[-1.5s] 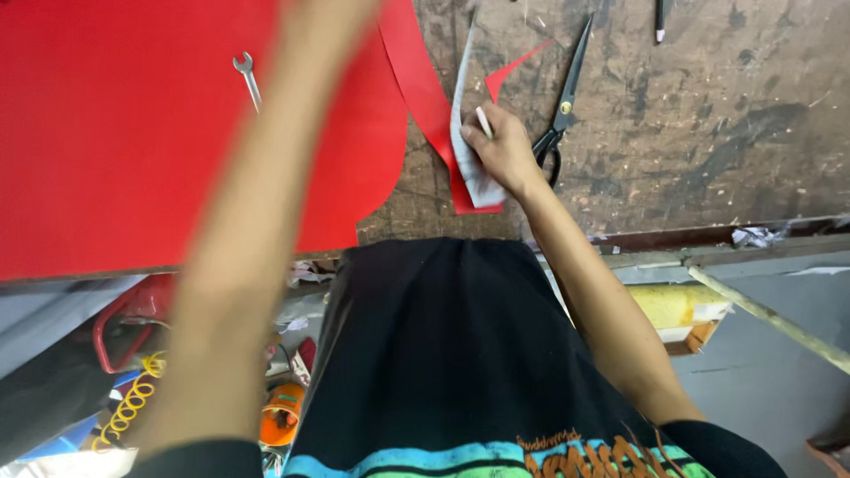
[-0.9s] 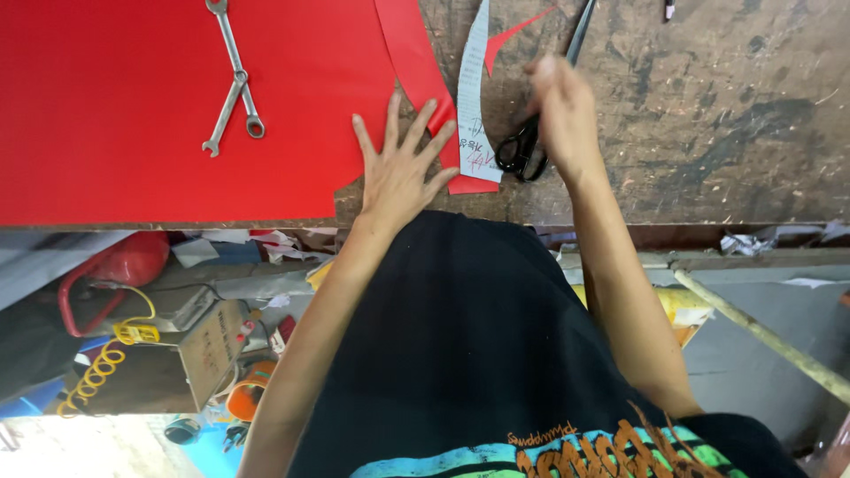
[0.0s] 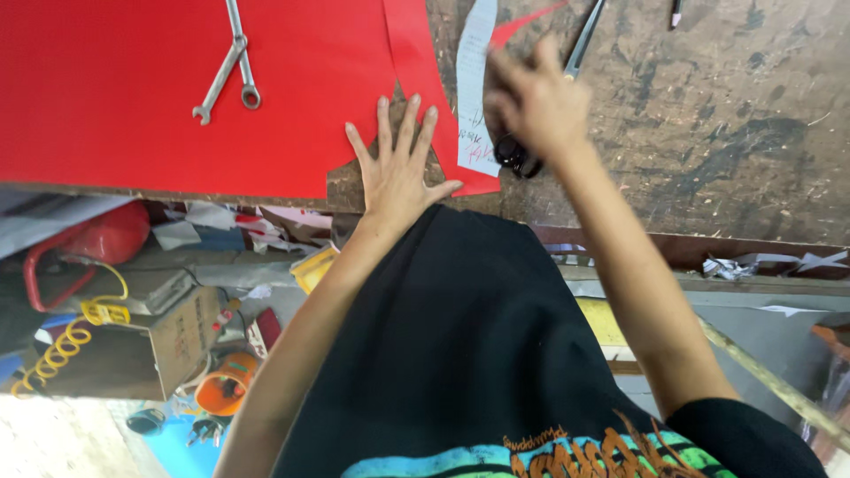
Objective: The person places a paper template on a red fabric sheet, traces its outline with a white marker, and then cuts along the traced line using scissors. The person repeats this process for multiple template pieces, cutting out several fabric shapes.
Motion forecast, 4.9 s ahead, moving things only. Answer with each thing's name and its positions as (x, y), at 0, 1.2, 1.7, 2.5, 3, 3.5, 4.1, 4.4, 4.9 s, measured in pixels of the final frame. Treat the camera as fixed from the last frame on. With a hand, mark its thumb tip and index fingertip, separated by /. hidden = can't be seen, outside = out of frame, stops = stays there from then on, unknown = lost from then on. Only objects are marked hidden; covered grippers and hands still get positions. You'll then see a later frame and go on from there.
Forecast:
white marker: (568, 77) (451, 193) (448, 193) (488, 184) (487, 204) (474, 218) (463, 202) (460, 206) (478, 211)
curved red fabric cutout: (420, 73) (426, 114) (427, 117) (423, 116) (420, 106) (422, 117) (422, 110) (422, 107) (421, 100)
left hand: (458, 190)/(428, 108) (447, 202)/(441, 128) (445, 204)/(442, 129) (448, 210)/(440, 137) (450, 215)/(462, 152) (453, 216)/(460, 152) (451, 221)/(459, 151) (449, 221)/(459, 150) (445, 230)/(452, 152)
right hand: (492, 102)/(494, 50) (461, 202)/(464, 203) (463, 198)/(458, 193) (508, 210)/(489, 185) (493, 232)/(460, 200) (477, 246)/(459, 200) (458, 229)/(452, 192) (457, 231)/(454, 195) (480, 244)/(460, 202)

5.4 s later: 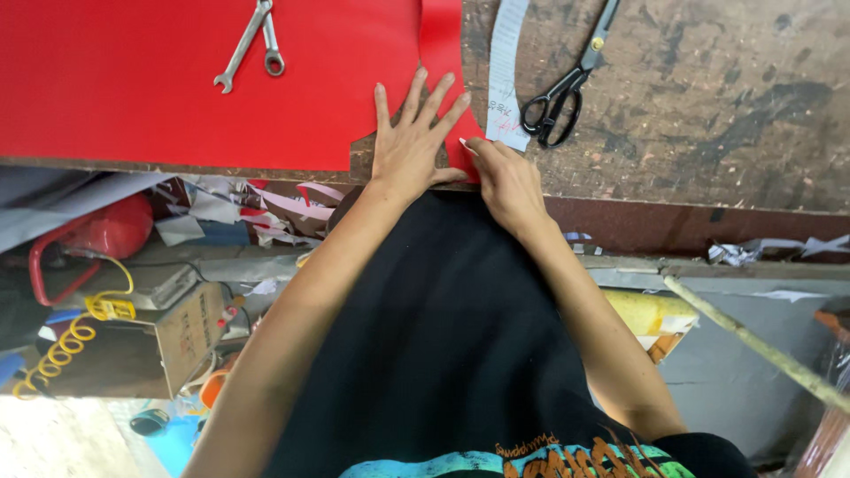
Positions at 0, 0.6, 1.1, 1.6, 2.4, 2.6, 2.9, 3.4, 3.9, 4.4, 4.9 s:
white marker: (465, 143) (466, 147) (475, 148) (477, 173) (514, 182) (573, 162) (619, 146) (663, 69) (656, 35) (649, 40) (648, 40)
curved red fabric cutout: (444, 64) (443, 60) (446, 68) (446, 75) (450, 94) (448, 97) (445, 88) (440, 3) hidden outside outside
curved paper template with wide handwritten end: (503, 69) (503, 69) (503, 69) (503, 69) (503, 69) (503, 69) (503, 69) (503, 69) (503, 69) (503, 69) outside
left hand: (462, 180)/(465, 95) (461, 180)/(464, 94) (465, 180)/(469, 94) (465, 186)/(469, 96) (465, 187)/(480, 113) (465, 180)/(469, 99) (444, 57)/outside outside unknown
right hand: (477, 160)/(469, 142) (484, 160)/(469, 145) (488, 162)/(480, 147) (485, 183)/(484, 173) (525, 190)/(522, 181) (567, 187)/(560, 158) (595, 178)/(585, 150) (634, 88)/(633, 66) (626, 59)/(630, 39) (622, 63)/(630, 41) (619, 62)/(621, 45)

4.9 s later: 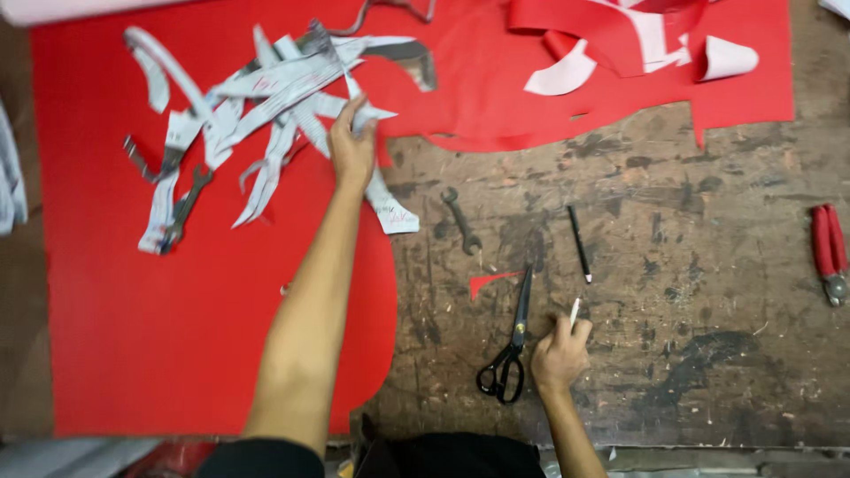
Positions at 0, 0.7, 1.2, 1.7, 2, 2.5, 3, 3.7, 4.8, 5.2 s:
white marker: (574, 312) (322, 373) (301, 333) (404, 364) (474, 400) (639, 365) (684, 314) outside outside (638, 353)
curved paper template with wide handwritten end: (377, 189) (381, 346) (338, 318) (345, 379) (384, 394) (483, 313) (550, 283) outside outside hidden
left hand: (374, 120)/(363, 88) (323, 410)/(319, 393) (265, 395)/(255, 349) (265, 433)/(296, 376) (355, 409)/(377, 368) (497, 364)/(486, 308) (569, 322)/(554, 268) outside (698, 295)/(706, 270) (511, 372)/(483, 360)
right hand: (556, 328)/(554, 317) (325, 413)/(326, 402) (282, 309)/(282, 313) (394, 369)/(388, 371) (470, 392)/(496, 374) (625, 361)/(626, 352) (673, 310)/(667, 313) outside (844, 120)/outside (631, 351)/(621, 328)

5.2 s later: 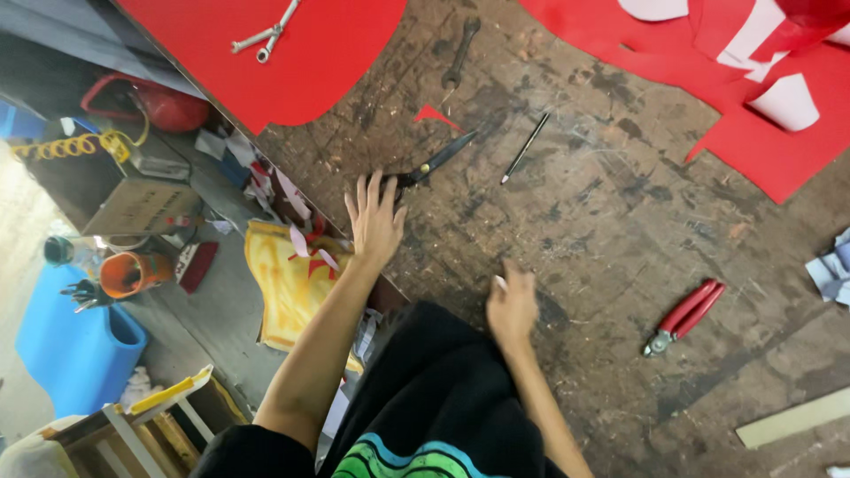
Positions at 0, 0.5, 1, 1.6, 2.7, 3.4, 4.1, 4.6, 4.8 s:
white marker: (501, 283) (533, 173) (494, 74) (473, 107) outside outside outside (237, 59) (232, 62)
black-handled scissors: (420, 173) (417, 158) outside outside stops
small silver wrench: (255, 40) (255, 40) (255, 40) (230, 39) outside stops
silver ratchet wrench: (279, 29) (279, 29) (279, 29) (306, 32) outside outside stops
short dark open-end wrench: (461, 53) (461, 53) (461, 53) (472, 72) outside outside stops
black pen: (525, 146) (535, 141) (478, 18) outside stops
left hand: (405, 211)/(393, 180) (407, 179)/(407, 156) outside (302, 46)/(297, 41) outside outside outside outside outside
right hand: (498, 277)/(508, 258) (528, 169)/(551, 174) (487, 71)/(497, 67) (462, 99)/(484, 106) outside outside outside (217, 57)/(222, 62) (221, 63)/(227, 67)

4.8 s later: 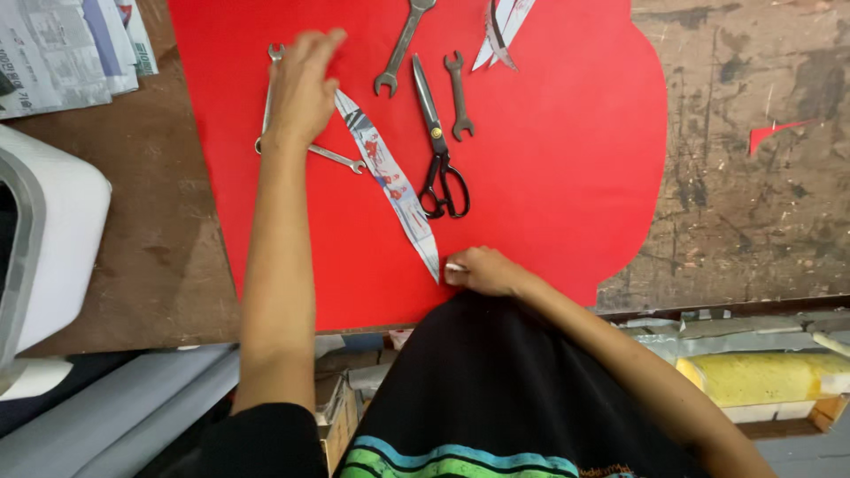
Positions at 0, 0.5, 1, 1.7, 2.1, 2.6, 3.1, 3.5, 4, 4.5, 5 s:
white marker: (456, 267) (533, 80) (499, 159) (472, 255) (459, 258) (526, 92) (520, 107) (467, 227) (444, 234) (503, 176) (521, 160)
narrow paper template with dark stripe: (497, 33) (497, 33) (467, 114) (400, 203) (395, 195) (394, 173) stops
slim pointed pale paper template: (518, 16) (518, 16) (518, 16) (518, 16) (518, 16) (506, 76) (489, 113) (425, 211) (391, 199) (394, 192) (394, 192)
left hand: (328, 82)/(332, 34) (307, 128)/(287, 103) (384, 151)/(386, 135) (374, 155)/(341, 112) (372, 133)/(346, 93) (328, 166)/(317, 147) (365, 180)/(351, 158) (421, 169)/(386, 126) (348, 143)/(322, 109) (297, 144)/(289, 132) outside
right hand: (452, 278)/(451, 276) (512, 89)/(529, 69) (478, 166)/(475, 168) (452, 264)/(454, 267) (441, 271)/(444, 276) (502, 91)/(528, 77) (496, 109)/(499, 112) (444, 241)/(445, 234) (425, 240)/(431, 231) (498, 175)/(499, 174) (519, 162)/(524, 151)

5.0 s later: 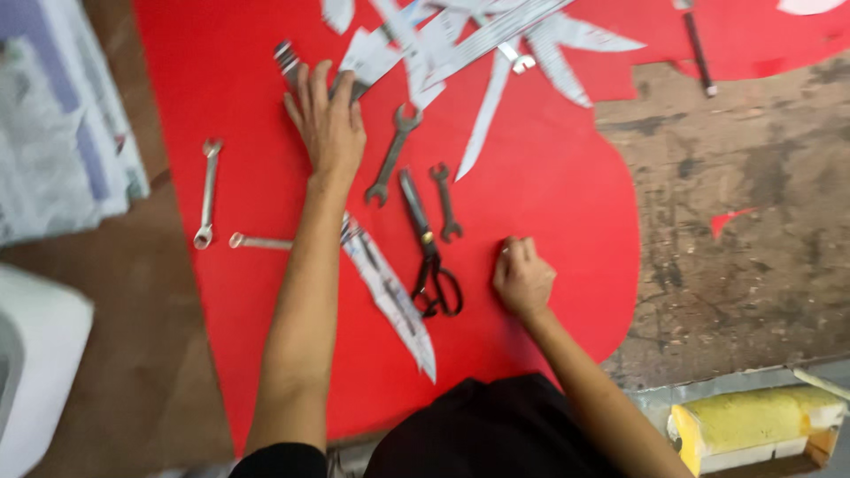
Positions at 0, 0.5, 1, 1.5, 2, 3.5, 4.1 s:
white marker: (506, 250) (500, 253) (498, 252) (508, 234) (606, 353) (669, 363) (610, 346)
long arch-shaped paper template: (491, 37) (515, 22) (480, 131) (486, 209) (516, 337) (551, 303) (558, 274)
wide leaf-shaped paper template with red writing: hidden outside (523, 61) (523, 166) stops
left hand: (354, 108)/(349, 75) (442, 45)/(442, 29) (470, 204)/(469, 191) (517, 328)/(513, 311) (501, 331)/(530, 305) (438, 277)/(432, 242) (482, 233)/(488, 204)
right hand: (504, 251)/(509, 241) (501, 254)/(505, 242) (497, 254)/(501, 244) (480, 238)/(480, 235) (575, 376)/(567, 317) (646, 353)/(656, 338) (592, 348)/(601, 348)

